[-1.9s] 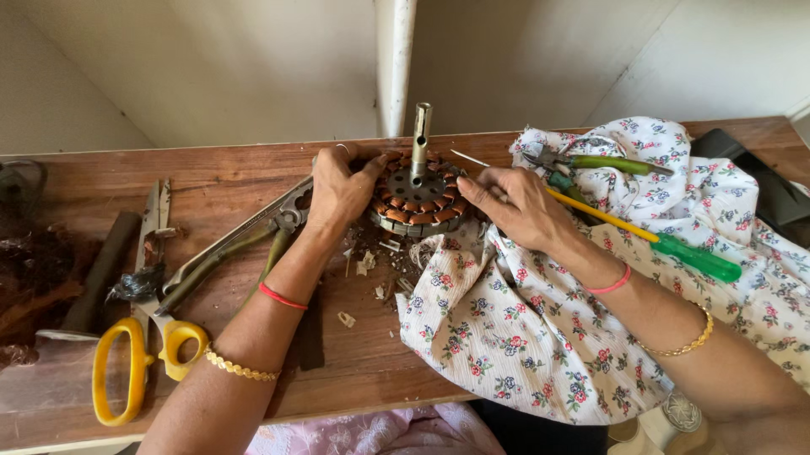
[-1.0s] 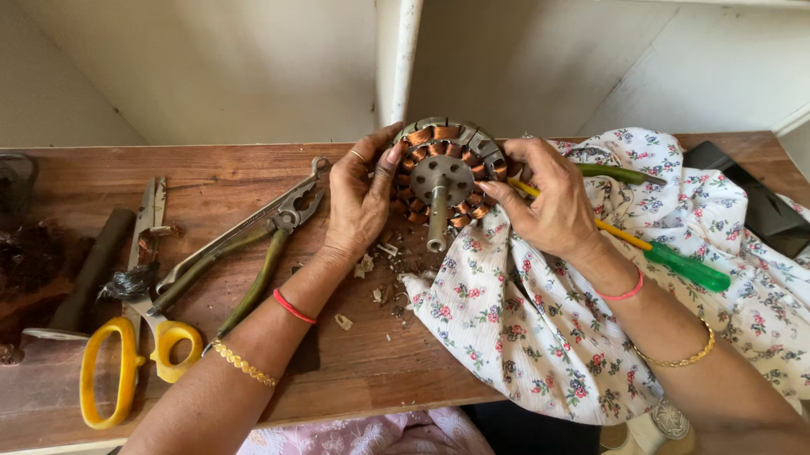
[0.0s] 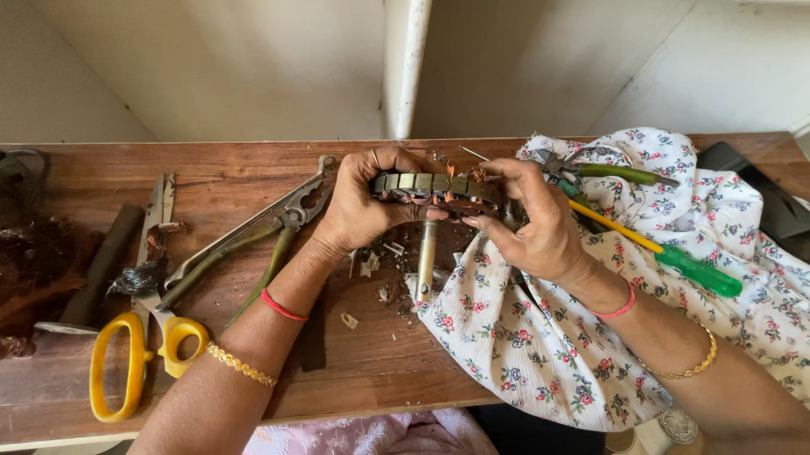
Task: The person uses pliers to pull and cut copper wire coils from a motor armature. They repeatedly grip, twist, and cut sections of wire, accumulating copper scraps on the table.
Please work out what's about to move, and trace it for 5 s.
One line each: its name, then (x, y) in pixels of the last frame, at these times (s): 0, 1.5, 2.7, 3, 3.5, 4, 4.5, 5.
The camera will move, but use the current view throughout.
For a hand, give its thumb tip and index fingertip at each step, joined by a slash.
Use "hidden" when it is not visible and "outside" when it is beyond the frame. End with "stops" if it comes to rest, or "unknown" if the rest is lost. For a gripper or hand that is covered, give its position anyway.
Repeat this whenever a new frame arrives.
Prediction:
motor armature with copper coils and shaft: (438, 191) (431, 176) (434, 179) (437, 181) (440, 194) (444, 212) stops
green-handled cutting pliers with teal tape: (573, 176) (575, 178) (573, 153) (522, 174) (506, 168) (502, 173) (503, 193) (517, 174)
left hand: (439, 217)/(426, 186) (439, 195)/(423, 160) (440, 196)/(423, 171) (444, 199)/(428, 163) (435, 206)/(421, 175) (429, 220)/(425, 190) (432, 222)/(419, 191) (442, 221)/(420, 189)
right hand: (474, 218)/(492, 167) (599, 189)/(593, 163) (614, 130)/(553, 171) (509, 204)/(510, 193) (498, 222)/(490, 189) (500, 221)/(486, 193) (502, 249)/(502, 181) (528, 209)/(548, 167)

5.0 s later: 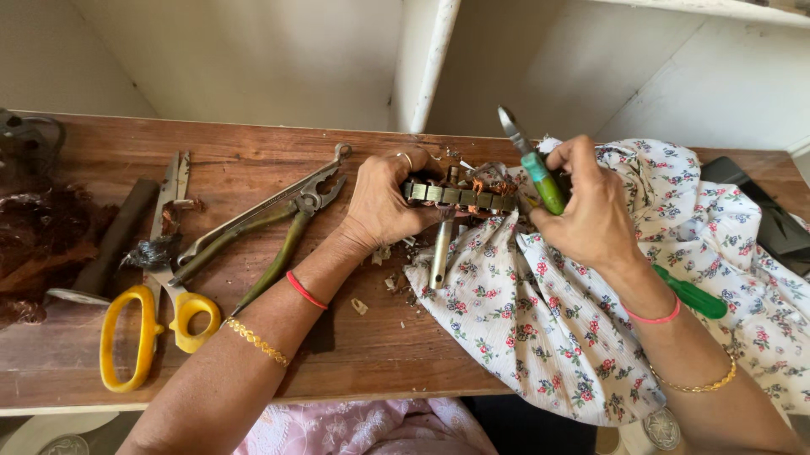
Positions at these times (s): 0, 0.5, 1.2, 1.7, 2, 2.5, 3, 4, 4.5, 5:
green-handled cutting pliers with teal tape: (534, 166) (535, 172) (535, 174) (535, 160) (540, 170) (532, 167) (528, 175) (550, 166) (553, 173) (549, 174)
right hand: (537, 205)/(559, 163) (537, 196)/(539, 176) (560, 191)/(535, 172) (567, 178)/(532, 166) (571, 180)/(541, 173) (557, 181)/(527, 166) (560, 181)/(528, 166) (587, 178)/(549, 165) stops

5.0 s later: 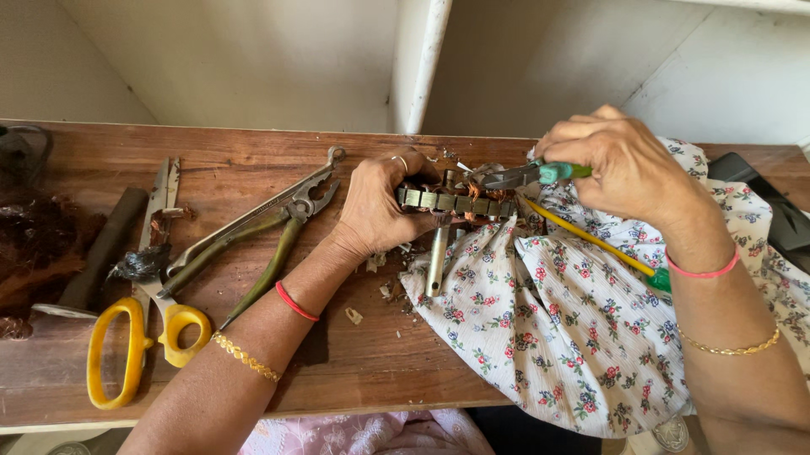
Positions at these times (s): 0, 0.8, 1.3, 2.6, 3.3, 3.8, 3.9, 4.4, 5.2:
motor armature with copper coils and shaft: (453, 203) (434, 162) (432, 164) (436, 181) (429, 173) (440, 170) (440, 175) (444, 177) (438, 169)
green-handled cutting pliers with teal tape: (547, 173) (535, 132) (558, 168) (554, 186) (548, 179) (577, 199) (569, 190) (551, 187) (540, 190)
left hand: (442, 215)/(431, 184) (446, 181)/(429, 154) (447, 186)/(431, 159) (449, 202)/(426, 174) (440, 201)/(427, 177) (448, 193)/(431, 166) (447, 197)/(430, 169) (448, 197)/(427, 167) (439, 193)/(418, 174)
right hand: (588, 174)/(548, 164) (571, 157)/(550, 138) (616, 202)/(589, 164) (621, 183)/(623, 173) (609, 175)/(597, 151) (676, 240)/(624, 199) (676, 227)/(641, 203) (636, 218)/(610, 205) (591, 177)/(582, 154)

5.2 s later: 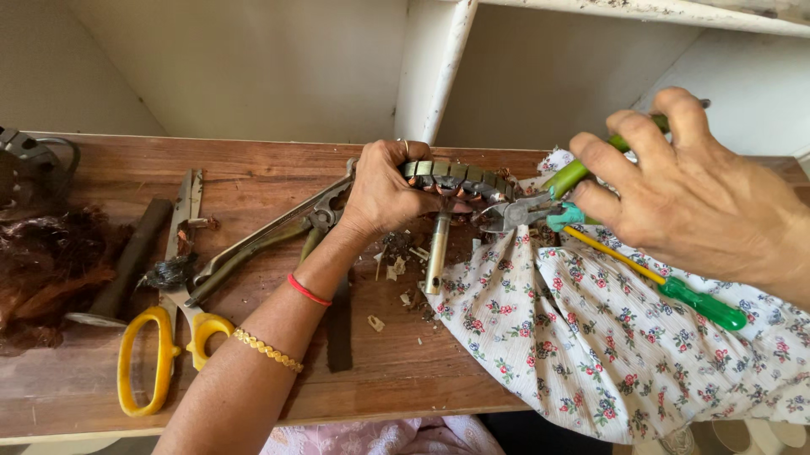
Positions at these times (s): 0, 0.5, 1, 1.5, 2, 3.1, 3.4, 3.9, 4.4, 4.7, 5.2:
motor armature with copper coils and shaft: (456, 182) (452, 171) (447, 162) (445, 162) (447, 170) (454, 177) (446, 173) (448, 174) (447, 174) (452, 181) (460, 183)
green-handled cutting pliers with teal tape: (557, 202) (550, 205) (583, 162) (548, 153) (558, 174) (569, 187) (555, 180) (561, 169) (554, 177) (547, 219) (633, 183)
small bundle of copper wire: hidden hidden hidden hidden (477, 179) (477, 179) (477, 179) (477, 179) (481, 166) (481, 185) (595, 98)
left hand: (457, 205)/(435, 186) (455, 191)/(437, 170) (449, 185)/(438, 166) (448, 183)/(439, 162) (457, 191)/(444, 166) (458, 201)/(446, 178) (461, 196)/(447, 173) (462, 194)/(442, 176) (462, 198)/(448, 173) (455, 207)/(442, 177) (463, 208)/(443, 183)
right hand: (607, 190)/(598, 168) (592, 207)/(609, 195) (631, 157)/(633, 129) (586, 155)/(609, 132) (605, 166)/(614, 143) (604, 180)/(607, 163) (598, 172)/(604, 157) (623, 158)/(628, 121) (607, 165)/(619, 147) (610, 227)/(566, 189) (653, 231)/(671, 175)

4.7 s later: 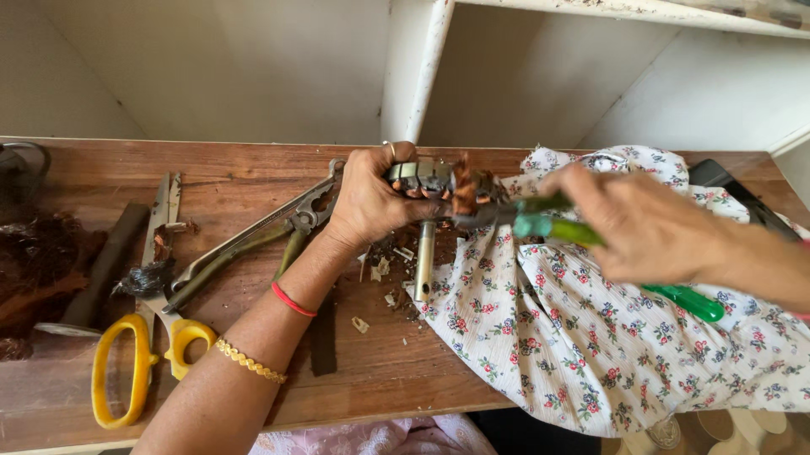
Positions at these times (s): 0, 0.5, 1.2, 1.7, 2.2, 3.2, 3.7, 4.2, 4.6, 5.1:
motor armature with copper coils and shaft: (435, 181) (443, 183) (461, 205) (461, 205) (461, 205) (461, 205) (461, 205) (457, 203) (444, 186) (446, 185)
green-handled cutting pliers with teal tape: (529, 216) (609, 180) (497, 173) (492, 172) (491, 157) (487, 157) (489, 152) (493, 149) (494, 149) (500, 145)
small bundle of copper wire: (463, 185) (571, 99) (467, 143) (454, 153) (413, 112) (183, 218) (171, 220) stops
left hand: (439, 207)/(425, 177) (447, 207)/(427, 183) (454, 175)/(437, 135) (453, 176)/(448, 166) (408, 125)/(401, 127) (180, 230)/(151, 234) (454, 253)/(446, 161) (464, 217)/(462, 182) (450, 203)/(435, 175) (450, 199)/(440, 165)
right hand: (589, 223)/(546, 187) (629, 226)/(645, 171) (532, 193)/(534, 157) (526, 181)/(524, 158) (532, 179)/(523, 151) (531, 176)/(516, 149) (529, 172)/(516, 144) (528, 184)/(518, 149) (526, 186)/(511, 152) (524, 184)/(513, 145)

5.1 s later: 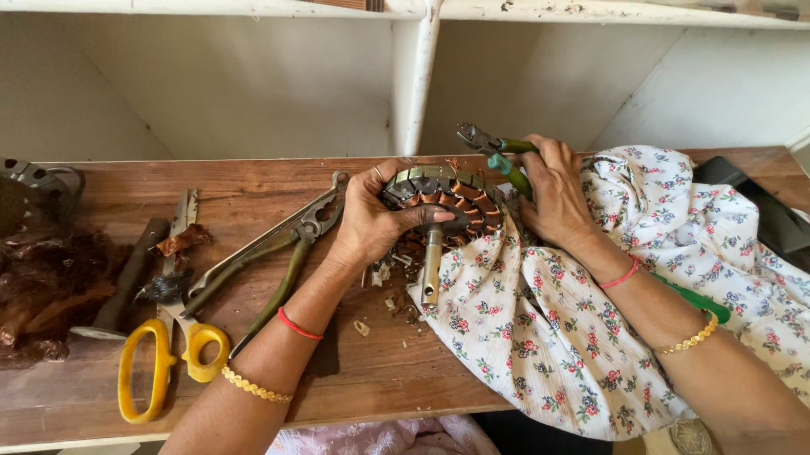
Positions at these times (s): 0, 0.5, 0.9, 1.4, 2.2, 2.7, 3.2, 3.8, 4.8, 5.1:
motor armature with copper coils and shaft: (440, 198) (438, 200) (443, 202) (438, 216) (450, 189) (443, 197) (440, 197) (438, 202) (443, 218) (445, 214)
green-handled cutting pliers with teal tape: (500, 154) (503, 153) (507, 160) (547, 159) (575, 142) (555, 178) (548, 176) (546, 183) (560, 190) (567, 195)
left hand: (444, 212)/(434, 179) (440, 209)/(430, 177) (441, 215)/(431, 195) (440, 234)/(429, 210) (449, 200)/(438, 183) (447, 212)/(435, 198) (444, 211)/(434, 194) (447, 213)/(435, 189) (444, 235)/(437, 215) (448, 230)/(434, 217)
right hand: (525, 192)/(513, 154) (516, 190)/(521, 162) (512, 195)/(518, 167) (525, 199)/(520, 169) (557, 162)/(566, 137) (610, 181)/(602, 154) (605, 180)/(601, 152) (607, 195)/(621, 157) (597, 169)/(600, 154) (639, 203)/(606, 171)

